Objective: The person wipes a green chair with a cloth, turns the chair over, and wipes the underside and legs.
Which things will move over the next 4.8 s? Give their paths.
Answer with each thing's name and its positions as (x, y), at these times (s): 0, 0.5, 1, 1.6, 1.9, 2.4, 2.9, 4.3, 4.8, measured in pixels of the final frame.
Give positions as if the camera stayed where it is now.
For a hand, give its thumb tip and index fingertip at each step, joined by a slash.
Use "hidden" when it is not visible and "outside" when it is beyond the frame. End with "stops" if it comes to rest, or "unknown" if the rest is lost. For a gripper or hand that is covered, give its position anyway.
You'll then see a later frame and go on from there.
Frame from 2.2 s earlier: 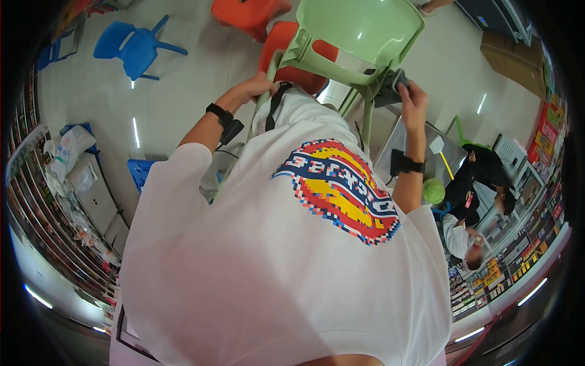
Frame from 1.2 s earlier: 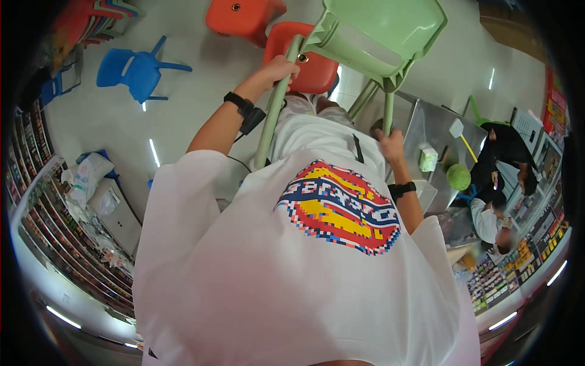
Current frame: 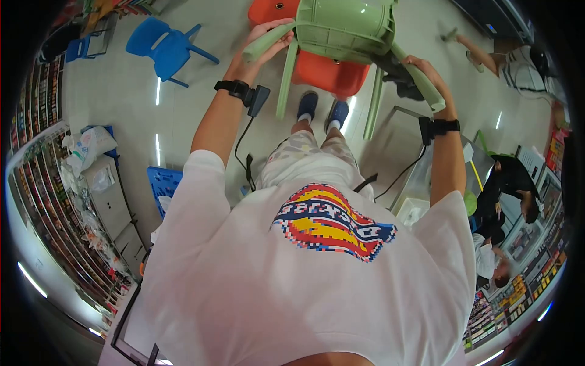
green plastic chair: (342, 32) (338, 62) (337, 54) (337, 52) (334, 45) (332, 43) (332, 42) (333, 45) (335, 51)
dark gray cloth: (400, 76) (393, 95) (398, 108) (321, 45) (321, 43) (322, 36) (324, 38) (341, 101) (415, 62)
left hand: (278, 23)/(292, 21) (292, 37)/(288, 23) (303, 27)/(300, 32) (303, 37)/(299, 44) (303, 37)/(300, 43) (302, 38)/(299, 44) (302, 37)/(300, 42) (300, 40)/(298, 46) (299, 42)/(297, 48)
right hand: (407, 59)/(401, 69) (400, 80)/(394, 81) (409, 108)/(406, 107) (317, 42)/(319, 40) (310, 43)/(315, 35) (313, 37)/(313, 20) (306, 41)/(313, 23) (371, 106)/(362, 98) (423, 74)/(419, 67)

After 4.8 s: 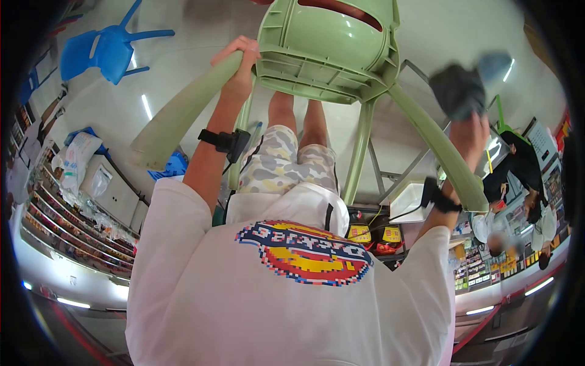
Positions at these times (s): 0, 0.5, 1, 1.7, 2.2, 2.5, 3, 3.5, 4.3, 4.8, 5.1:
green plastic chair: (325, 55) (324, 57) (322, 55) (318, 58) (319, 58) (319, 58) (318, 55) (317, 51) (310, 55) stops
dark gray cloth: (464, 87) (391, 25) (389, 23) (387, 27) (388, 30) (386, 28) (387, 21) (394, 180) (300, 34) (294, 36) (282, 48)
right hand: (470, 116)/(467, 97) (401, 63)/(396, 50) (400, 72)/(395, 64) (394, 64)/(398, 63) (387, 61)/(390, 50) (387, 64)/(390, 61) (421, 62)/(418, 67) (414, 194)/(413, 167) (275, 36)/(272, 20) (277, 33)/(270, 19) (276, 42)/(273, 31)

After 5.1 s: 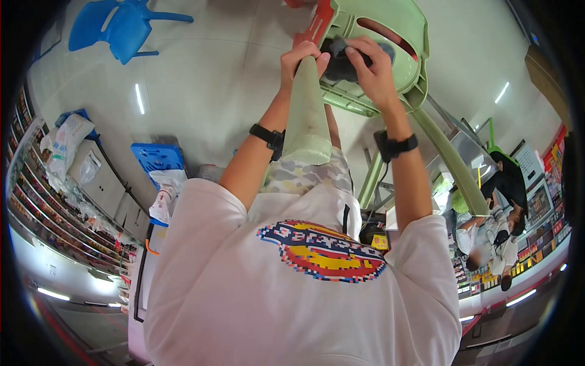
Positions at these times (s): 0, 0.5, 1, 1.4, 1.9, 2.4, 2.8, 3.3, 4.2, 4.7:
green plastic chair: (373, 71) (375, 72) (384, 80) stops
dark gray cloth: (349, 60) (323, 66) (340, 76) (352, 84) (345, 83) (342, 76) (328, 64) (325, 71) (326, 62) (339, 79)
left hand: (328, 56)/(319, 61) (324, 57)/(321, 64) (329, 58)/(323, 69) (331, 58)/(323, 69) (331, 59)/(323, 69) (329, 61)/(324, 69) (326, 61)/(320, 71) (324, 64)/(319, 73) (327, 61)/(321, 69) (332, 57)/(325, 67)
right hand: (346, 54)/(343, 43) (321, 61)/(327, 41) (320, 63)/(329, 58) (318, 63)/(330, 48) (310, 68)/(327, 44) (311, 77)/(325, 44) (318, 77)/(328, 49) (329, 70)/(331, 47) (318, 79)/(326, 71) (358, 83)/(362, 79)

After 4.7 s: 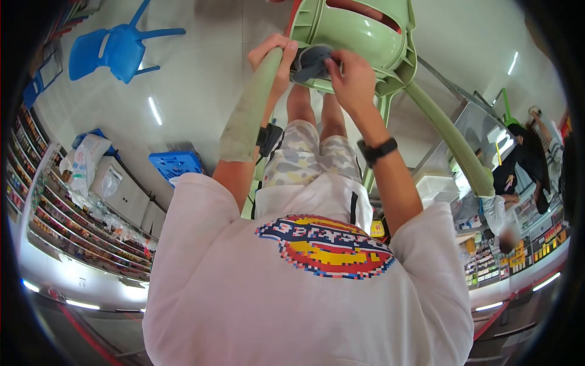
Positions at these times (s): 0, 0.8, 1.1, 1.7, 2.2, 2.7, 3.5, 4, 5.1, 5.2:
dark gray cloth: (312, 63) (441, 167) (448, 78) (399, 60) (397, 62) (401, 62) (405, 60) (403, 55) (397, 61) (396, 60)
left hand: (293, 43)/(289, 54) (294, 44)/(292, 53) (295, 45)/(294, 54) (290, 44)/(289, 52) (297, 42)/(297, 50) (303, 40)/(302, 51) (304, 40)/(301, 51) (303, 39)/(302, 47) stops
right hand: (332, 63)/(335, 58) (471, 188)/(471, 173) (459, 94)/(466, 87) (414, 72)/(395, 60) (409, 63)/(407, 19) (412, 67)/(409, 27) (399, 75)/(409, 59) (403, 66)/(415, 54) (409, 69)/(412, 61) (409, 68)/(412, 55)

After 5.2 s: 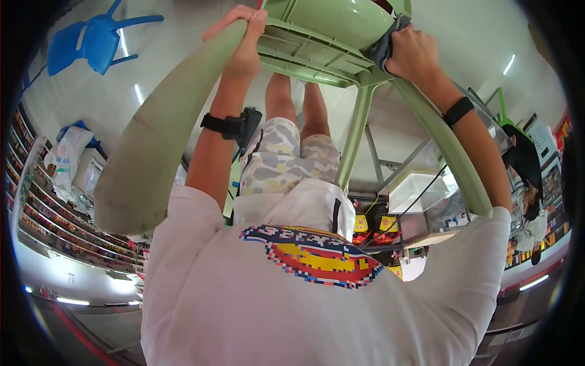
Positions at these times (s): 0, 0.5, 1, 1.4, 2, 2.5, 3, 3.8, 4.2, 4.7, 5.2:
green plastic chair: (327, 37) (328, 38) (329, 38) (315, 38) (287, 7) (284, 8) (301, 12) (328, 41) (357, 66) (355, 59) (342, 232)
dark gray cloth: (385, 44) (382, 47) (384, 51) (387, 45) (374, 12) (353, 3) (379, 31) (408, 216) (413, 226) (321, 142) (362, 278)
left hand: (261, 13)/(260, 22) (259, 15)/(258, 24) (260, 15)/(260, 23) (260, 14)/(259, 26) (265, 16)/(255, 24) (254, 17)/(246, 27) (257, 19)/(245, 27) (260, 91)/(253, 90) (288, 81)/(283, 87) (279, 60)/(271, 64) (201, 205)/(200, 210)
right hand: (400, 53)/(404, 39) (396, 49)/(397, 45) (394, 49)/(401, 43) (397, 53)/(401, 22) (365, 39)/(344, 27) (294, 19)/outside (391, 39)/(386, 28) (421, 256)/(427, 234) (422, 250)/(429, 242) (334, 152)/(329, 150) (373, 290)/(372, 272)

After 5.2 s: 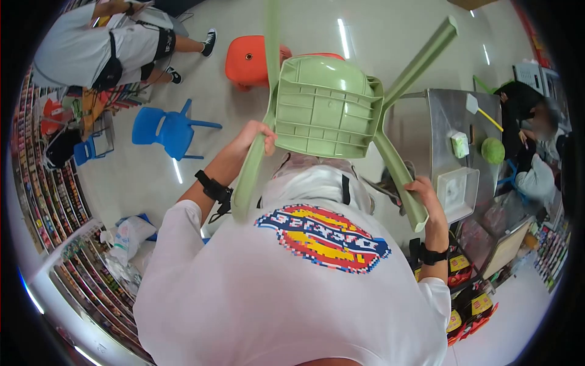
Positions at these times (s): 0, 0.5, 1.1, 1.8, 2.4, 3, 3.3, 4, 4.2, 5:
green plastic chair: (326, 105) (316, 104) (321, 90) (297, 106) (305, 115) (310, 116) (312, 117) (310, 118) (309, 114) (313, 107)
dark gray cloth: (393, 185) (396, 142) (397, 150) (434, 120) (411, 169) (322, 135) (343, 143) (342, 135) (341, 134) (346, 129)
left hand: (271, 131)/(271, 136) (263, 135)/(274, 141) (252, 107)/(250, 108) (234, 97)/(224, 114) (263, 107)/(252, 116) (270, 114)/(258, 123) (277, 118)/(263, 126) (269, 110)/(258, 118) (270, 110)/(258, 116) (271, 101)/(260, 109)
right hand: (405, 184)/(402, 184) (433, 138)/(427, 140) (421, 123)/(423, 118) (473, 121)/(468, 122) (378, 191)/(376, 174) (288, 99)/(276, 87) (293, 91)/(286, 73) (288, 95)/(286, 78) (286, 94)/(284, 75) (288, 90)/(284, 71)

